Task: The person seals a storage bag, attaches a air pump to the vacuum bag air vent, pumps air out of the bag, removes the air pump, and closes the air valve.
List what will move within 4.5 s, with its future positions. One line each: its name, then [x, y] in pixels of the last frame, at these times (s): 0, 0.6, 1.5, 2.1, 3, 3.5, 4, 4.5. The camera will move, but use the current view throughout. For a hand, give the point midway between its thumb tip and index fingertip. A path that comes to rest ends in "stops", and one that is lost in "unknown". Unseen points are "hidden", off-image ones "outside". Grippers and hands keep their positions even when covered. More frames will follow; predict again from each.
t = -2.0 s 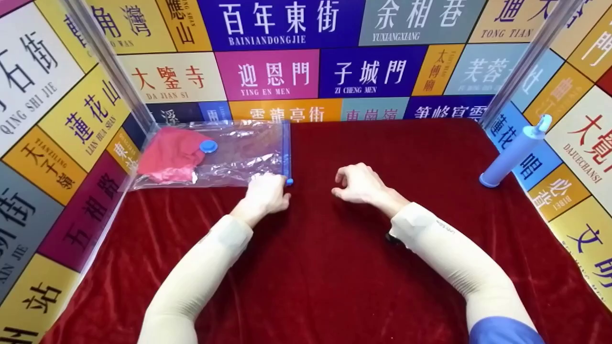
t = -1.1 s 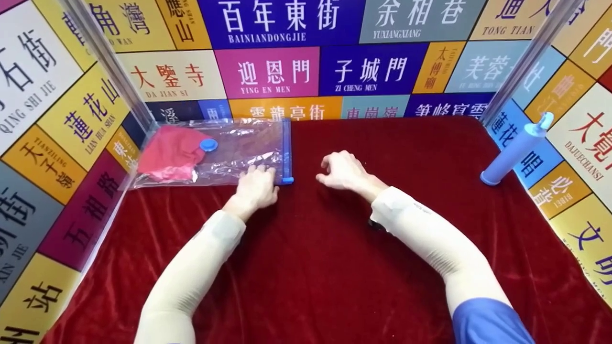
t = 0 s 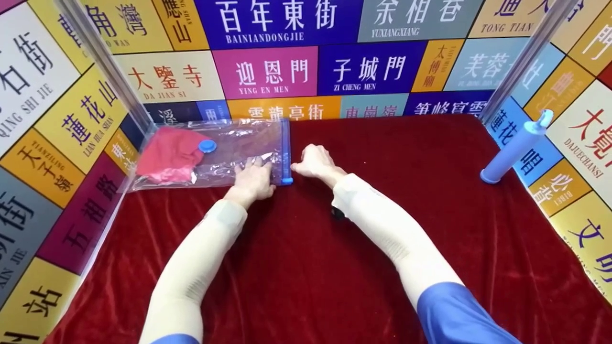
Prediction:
clear vacuum storage bag with red cloth inside: [213, 153] [213, 153] [212, 153] [213, 153] [220, 157] [228, 159] [235, 162] [241, 165]
small blue zipper slider clip: [287, 181] [287, 181] [285, 177] [284, 174] [296, 180] [306, 184] [312, 190] [318, 201]
left hand: [279, 172] [279, 176] [279, 176] [276, 174] [275, 176] [278, 179] [283, 184] [291, 188]
right hand: [304, 162] [298, 164] [291, 163] [290, 163] [302, 168] [311, 171] [318, 176] [324, 186]

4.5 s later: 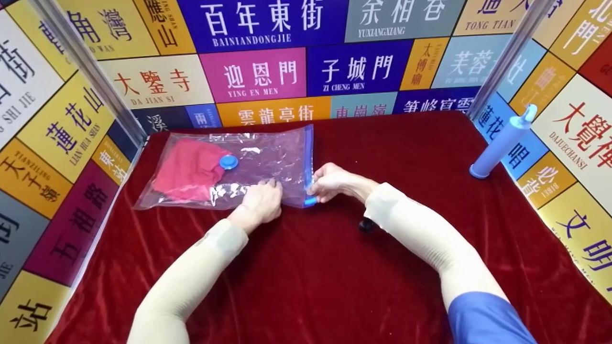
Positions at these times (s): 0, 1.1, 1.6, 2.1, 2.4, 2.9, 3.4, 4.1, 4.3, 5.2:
clear vacuum storage bag with red cloth inside: [231, 168] [238, 173] [239, 174] stops
small blue zipper slider clip: [311, 202] [313, 198] [310, 192] [310, 189] [309, 189] [309, 190] [309, 191] [309, 188] stops
left hand: [283, 190] [310, 194] [310, 192] [307, 192] [307, 194] [309, 195] [309, 194] [309, 192] [309, 190] [309, 185]

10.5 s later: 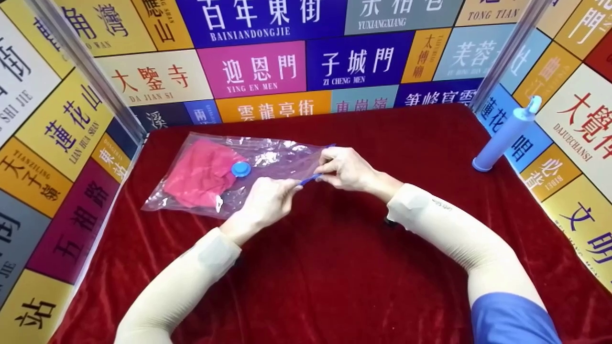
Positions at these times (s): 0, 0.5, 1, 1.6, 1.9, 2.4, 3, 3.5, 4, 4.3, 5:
small blue zipper slider clip: [316, 176] [317, 177] [317, 176] [319, 176] [320, 175] [322, 175] [325, 174] [328, 175] [330, 174] stops
left hand: [306, 185] [306, 186] [305, 186] [304, 186] [302, 187] [300, 186] [297, 188] [296, 190] [295, 192] stops
right hand: [321, 173] [321, 173] [321, 173] [321, 172] [322, 171] [325, 172] [327, 171] [330, 171] [332, 170] stops

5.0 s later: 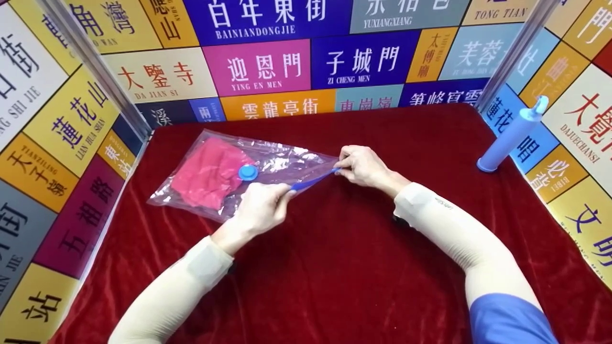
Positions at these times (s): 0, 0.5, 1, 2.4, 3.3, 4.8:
clear vacuum storage bag with red cloth inside: [250, 178] [249, 177] [249, 178] [255, 180] [257, 179] [262, 180]
small blue zipper slider clip: [338, 171] [339, 171] [340, 169] [350, 158] [351, 153] [346, 139]
left hand: [296, 193] [295, 194] [295, 195] [298, 199] [310, 196] [313, 209]
right hand: [339, 168] [341, 168] [342, 166] [357, 156] [342, 163] [344, 175]

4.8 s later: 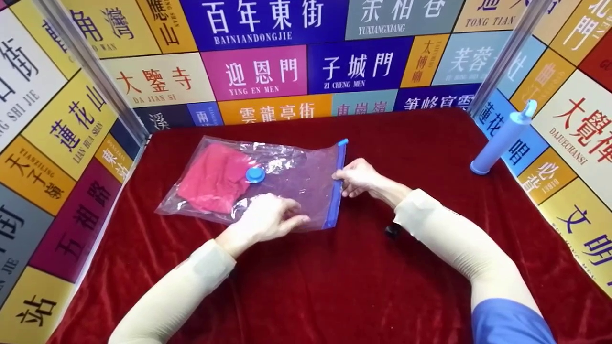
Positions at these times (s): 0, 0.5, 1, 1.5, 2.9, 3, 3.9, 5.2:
clear vacuum storage bag with red cloth inside: [259, 183] [263, 182] [265, 183] [265, 182] [284, 185] [286, 185] [301, 184] [311, 186]
small blue zipper slider clip: [342, 142] [342, 138] [343, 135] [342, 135] [358, 132] [359, 133] [370, 134] [376, 141]
left hand: [310, 211] [271, 188] [222, 180] [203, 180] [214, 189] [215, 189] [232, 198] [243, 196]
right hand: [340, 177] [341, 177] [347, 179] [351, 180] [368, 175] [369, 175] [384, 168] [394, 170]

